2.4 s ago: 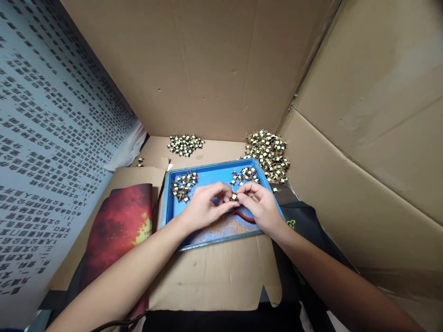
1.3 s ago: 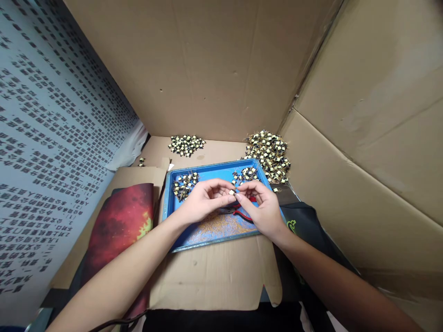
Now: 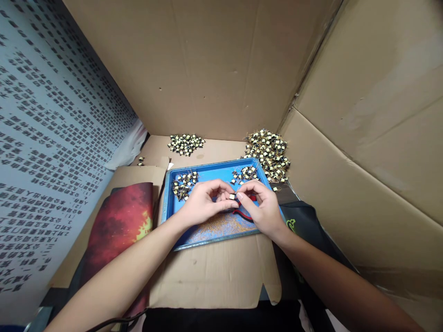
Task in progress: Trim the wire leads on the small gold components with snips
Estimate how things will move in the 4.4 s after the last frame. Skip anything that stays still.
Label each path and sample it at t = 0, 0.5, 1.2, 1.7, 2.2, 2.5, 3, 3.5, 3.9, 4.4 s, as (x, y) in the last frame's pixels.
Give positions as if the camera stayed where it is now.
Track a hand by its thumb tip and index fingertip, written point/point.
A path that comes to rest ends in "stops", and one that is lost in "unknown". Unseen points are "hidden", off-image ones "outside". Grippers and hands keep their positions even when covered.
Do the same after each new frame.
left hand: (240, 208)/(232, 196) (239, 207)/(234, 197) (234, 194)/(238, 193) (233, 192)/(233, 191) (234, 195)/(234, 193) (233, 191)/(234, 192) (230, 187)/(230, 188) (232, 191)/(232, 191) stops
right hand: (239, 194)/(239, 197) (239, 194)/(240, 195) (242, 189)/(244, 192) (238, 194)/(237, 196) (242, 194)/(242, 198) (243, 195)/(244, 200) (246, 189)/(248, 193) (239, 195)/(240, 196) (241, 195)/(242, 198) (241, 194)/(243, 198)

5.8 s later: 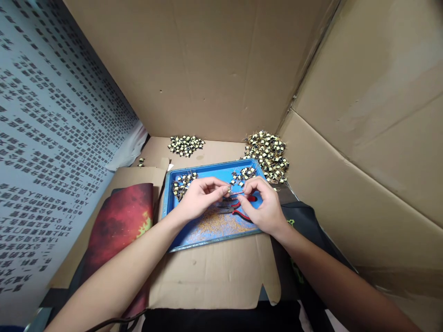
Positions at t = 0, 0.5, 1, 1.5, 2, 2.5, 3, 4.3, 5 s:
small gold and black component: (228, 191) (230, 191) (234, 194) (235, 195) (236, 197) (232, 195) (232, 193) (230, 190) (229, 189)
left hand: (231, 189)/(230, 190) (231, 190)/(230, 193) (234, 197)/(234, 195) (234, 198)/(236, 196) (234, 200)/(238, 196) (234, 196)/(234, 195) (233, 193)/(232, 195) (230, 189)/(230, 191) (231, 190)/(232, 189)
right hand: (240, 198)/(247, 197) (241, 195)/(242, 198) (240, 197)/(240, 201) (241, 197)/(241, 199) (241, 200)/(241, 203) (242, 197)/(244, 202) (239, 196)/(240, 200) (242, 192)/(241, 189) (242, 191)/(241, 190)

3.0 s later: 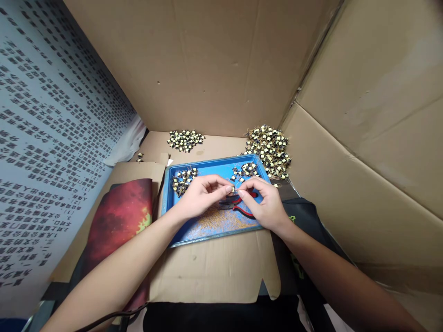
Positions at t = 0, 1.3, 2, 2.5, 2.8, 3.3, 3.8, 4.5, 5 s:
right hand: (240, 192)/(241, 196) (243, 188)/(242, 185) (243, 187)/(241, 186) (243, 189)/(243, 191) (245, 186)/(245, 189) (246, 187)/(243, 187) (246, 185)/(244, 186) (239, 189)/(239, 189) (238, 191)/(241, 194)

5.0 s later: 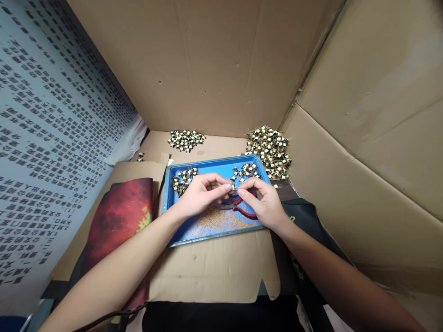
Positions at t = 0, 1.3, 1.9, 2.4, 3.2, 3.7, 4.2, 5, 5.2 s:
small gold and black component: (232, 187) (233, 188) (234, 191) (233, 193) (232, 194) (230, 194) (231, 198) (232, 190) (232, 192)
left hand: (234, 188)/(232, 189) (235, 188)/(233, 190) (235, 190)/(235, 191) (235, 192)/(232, 194) (235, 191)/(230, 194) (234, 190)/(228, 194) (235, 195)/(229, 198) (233, 188)/(231, 190) (235, 190)/(232, 192)
right hand: (239, 191)/(241, 194) (240, 189)/(244, 196) (238, 190)/(244, 197) (239, 194)/(240, 199) (239, 201)/(235, 204) (237, 198)/(234, 203) (239, 198)/(238, 201) (236, 191)/(238, 191) (235, 193)/(236, 192)

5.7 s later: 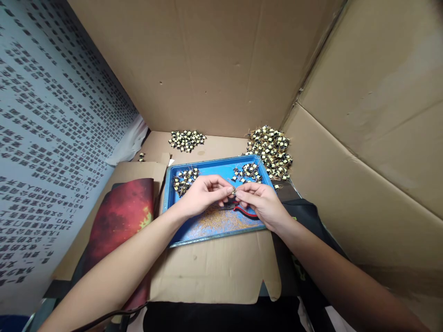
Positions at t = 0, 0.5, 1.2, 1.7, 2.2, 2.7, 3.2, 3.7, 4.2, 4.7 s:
small gold and black component: (233, 194) (235, 195) (238, 205) (233, 199) (232, 197) (235, 194) (223, 175) stops
red-handled needle-nose pliers: (240, 207) (240, 207) (240, 207) (240, 207) (240, 207) (240, 207) (237, 208) (257, 179) (247, 185) (245, 186)
left hand: (235, 192)/(232, 194) (236, 194)/(233, 196) (241, 208)/(240, 208) (236, 193)/(233, 201) (234, 191)/(238, 201) (237, 198)/(239, 194) (223, 176)/(224, 173) (224, 175)/(228, 174) stops
right hand: (236, 193)/(236, 193) (238, 192)/(237, 193) (242, 187)/(243, 189) (236, 200)/(231, 187) (239, 200)/(234, 201) (238, 193)/(240, 196) (237, 213)/(236, 204) (259, 176)/(249, 179) (244, 187)/(239, 183) (243, 189)/(238, 184)

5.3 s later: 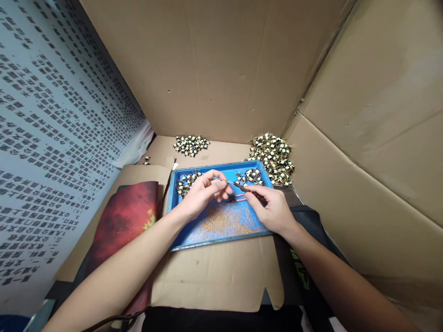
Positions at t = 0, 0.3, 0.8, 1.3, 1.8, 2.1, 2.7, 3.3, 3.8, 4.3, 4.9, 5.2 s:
small gold and black component: (227, 184) (227, 184) (207, 166) (226, 180) (221, 180) (226, 182) (227, 183) (225, 183) (230, 185) stops
red-handled needle-nose pliers: (249, 191) (252, 190) (273, 172) (251, 190) (271, 177) (251, 190) (251, 191) (260, 183) (249, 192) (245, 192) (241, 205) (238, 219)
left hand: (228, 183)/(226, 182) (229, 182)/(225, 182) (211, 168)/(207, 167) (226, 180)/(224, 178) (223, 181)/(221, 179) (227, 183)/(225, 179) (227, 185)/(225, 181) (226, 185)/(222, 182) (229, 187)/(226, 184) (230, 188)/(226, 184) (229, 186)/(227, 180) (230, 186)/(231, 181)
right hand: (246, 194)/(240, 192) (249, 192)/(243, 189) (271, 177)/(262, 174) (248, 193)/(243, 187) (265, 178)/(259, 176) (248, 194)/(243, 189) (248, 194)/(242, 190) (260, 184)/(253, 181) (246, 195)/(240, 189) (246, 196)/(239, 191) (239, 209)/(234, 204) (238, 205)/(234, 203)

